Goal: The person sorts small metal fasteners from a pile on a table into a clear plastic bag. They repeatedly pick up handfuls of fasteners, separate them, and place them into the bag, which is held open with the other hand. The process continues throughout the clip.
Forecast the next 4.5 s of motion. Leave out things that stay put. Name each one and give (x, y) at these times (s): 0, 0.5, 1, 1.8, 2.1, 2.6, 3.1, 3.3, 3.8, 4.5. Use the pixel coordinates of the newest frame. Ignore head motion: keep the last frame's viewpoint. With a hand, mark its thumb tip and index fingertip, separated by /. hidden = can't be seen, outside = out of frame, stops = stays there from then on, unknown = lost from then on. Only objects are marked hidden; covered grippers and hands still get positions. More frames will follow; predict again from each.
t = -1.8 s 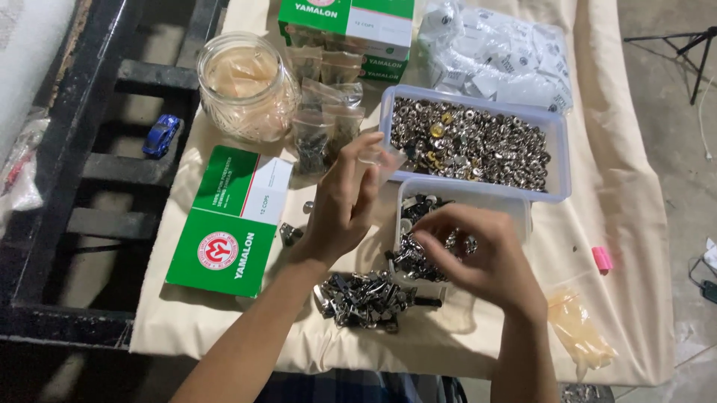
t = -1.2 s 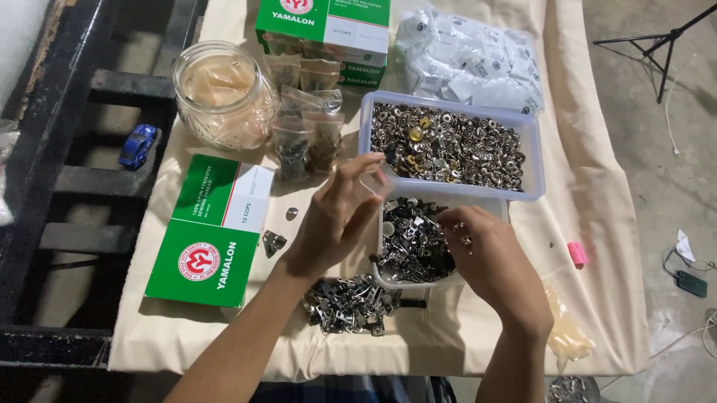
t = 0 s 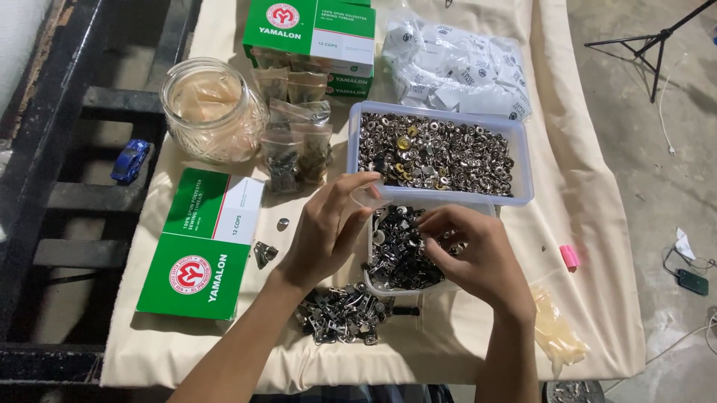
small clear plastic bag: (365, 201) (384, 214) (366, 206) (388, 218) (360, 209) (388, 226) (377, 224) (379, 225) (376, 233) (381, 256)
handful of small metal fasteners: (451, 243) (427, 243) (440, 241) (418, 218) (423, 222) (430, 227) (436, 232) (437, 231) (436, 224) hidden
left hand: (367, 213)/(376, 178) (401, 232)/(394, 184) (379, 214)/(381, 188) (386, 226)/(394, 214) (375, 225)/(373, 196) (377, 235)/(392, 216) (350, 239)/(393, 207) (344, 238)/(391, 208) (364, 240)/(395, 209) (384, 254)/(392, 232)
right hand: (423, 240)/(419, 227) (404, 242)/(402, 226) (413, 241)/(412, 224) (426, 237)/(425, 208) (449, 232)/(443, 210) (395, 269)/(401, 221) (423, 244)/(418, 226) (423, 241)/(418, 223) (422, 233)/(419, 223) (445, 231)/(435, 208)

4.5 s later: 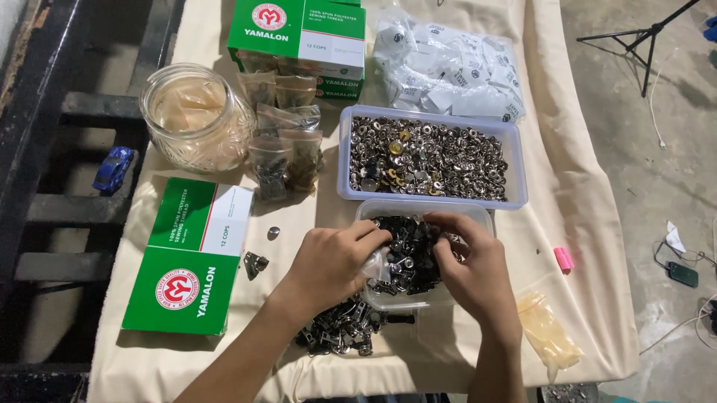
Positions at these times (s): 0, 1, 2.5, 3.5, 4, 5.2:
small clear plastic bag: (375, 264) (364, 252) (375, 261) (371, 258) (372, 253) (353, 234)
left hand: (377, 262)/(386, 240) (370, 255)/(384, 226) (383, 260)/(393, 237) (389, 253)/(386, 245) (380, 244)/(392, 246) (369, 252)/(363, 221)
right hand: (439, 238)/(429, 215) (407, 256)/(406, 234) (411, 251)/(401, 238) (413, 248)/(412, 233) (416, 249)/(409, 234) (430, 232)/(415, 231)

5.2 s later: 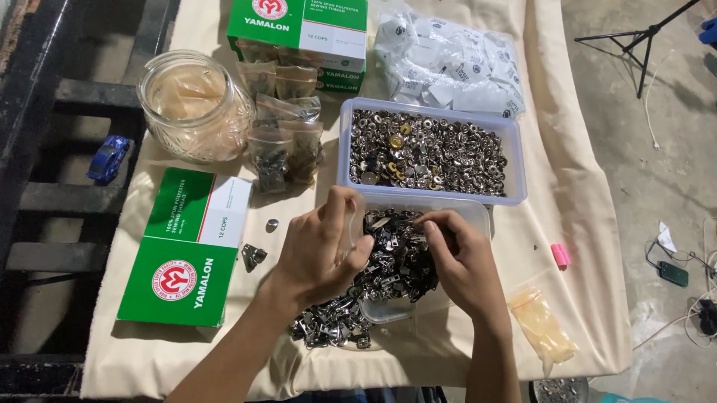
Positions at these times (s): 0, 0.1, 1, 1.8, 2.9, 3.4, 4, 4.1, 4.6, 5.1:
small clear plastic bag: (353, 225) (354, 225) (362, 252) (358, 260) (386, 285) (392, 286) (391, 282) (392, 280) (384, 269) (384, 244)
left hand: (369, 244)/(362, 213) (366, 244)/(362, 217) (355, 242)/(379, 221) (364, 280)/(375, 241) (398, 264)/(400, 258) (394, 258)/(407, 246) (378, 256)/(397, 246) (378, 257)/(397, 248) (422, 260)/(399, 250) (409, 258)/(407, 217)
right hand: (429, 225)/(414, 224) (447, 221)/(423, 231) (408, 244)/(406, 249) (425, 240)/(418, 216) (414, 241)/(418, 244) (445, 220)/(421, 229) (441, 237)/(428, 246) (422, 238)/(416, 238) (439, 218)/(424, 221) (443, 235)/(428, 234)

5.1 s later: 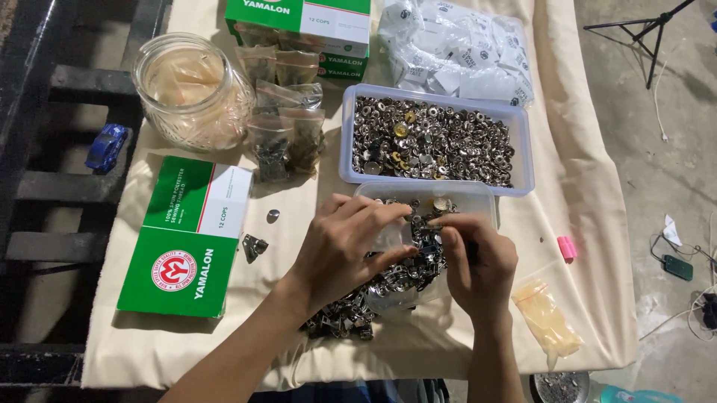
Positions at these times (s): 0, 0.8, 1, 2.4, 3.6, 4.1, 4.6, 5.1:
small clear plastic bag: (388, 235) (396, 237) (394, 234) (391, 227) (354, 210) (379, 215) (385, 208) (396, 217)
handful of small metal fasteners: hidden (457, 231) hidden (413, 228) hidden hidden hidden (455, 245)
left hand: (413, 250)/(412, 208) (426, 251)/(416, 207) (423, 249)/(409, 203) (424, 244)/(399, 187) (367, 232)/(352, 198) (413, 221)/(380, 178) (405, 218)/(396, 178) (414, 235)/(410, 193)
right hand: (448, 227)/(432, 225) (480, 222)/(465, 196) (452, 221)/(438, 201) (433, 227)/(438, 210) (402, 247)/(406, 235) (403, 249)/(399, 234) (408, 240)/(407, 235) (421, 218)/(419, 214)

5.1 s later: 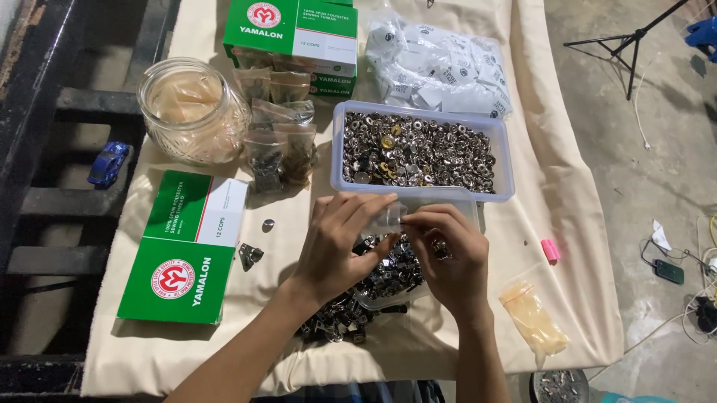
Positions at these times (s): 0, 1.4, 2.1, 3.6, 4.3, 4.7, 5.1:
small clear plastic bag: (383, 222) (381, 221) (380, 221) (374, 221) (350, 208) (359, 205) (367, 202)
handful of small metal fasteners: (438, 246) (437, 239) hidden (415, 216) (431, 241) hidden hidden
left hand: (401, 239)/(395, 199) (398, 235)/(390, 203) (400, 232)/(392, 201) (391, 244)/(379, 198) (362, 221)/(367, 183) (368, 211)/(368, 180) (370, 208)/(373, 182)
right hand: (407, 222)/(404, 218) (408, 221)/(401, 210) (422, 216)/(416, 204) (418, 222)/(414, 199) (407, 233)/(396, 221) (397, 238)/(392, 218) (385, 247)/(388, 250)

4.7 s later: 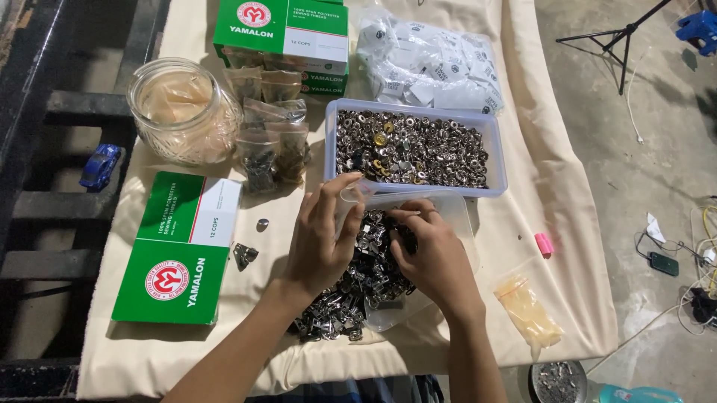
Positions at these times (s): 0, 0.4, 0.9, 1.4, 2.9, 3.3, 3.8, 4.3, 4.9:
small clear plastic bag: (352, 201) (359, 199) (360, 196) (350, 193) (324, 304) (317, 305) (313, 322) (320, 330) (329, 335)
left hand: (361, 208)/(360, 177) (363, 205)/(365, 179) (362, 205)/(368, 180) (353, 201)/(353, 173) (321, 315)/(328, 288) (317, 316)/(320, 284) (325, 325)/(328, 305) (333, 324)/(339, 310) (349, 346)/(343, 317)
right hand: (391, 234)/(385, 214) (379, 243)/(382, 247) (364, 288)/(362, 268) (412, 269)/(391, 261) (357, 334)/(356, 316) (363, 337)/(361, 325) (379, 326)/(378, 317) (358, 330)/(357, 316) (362, 339)/(367, 328)

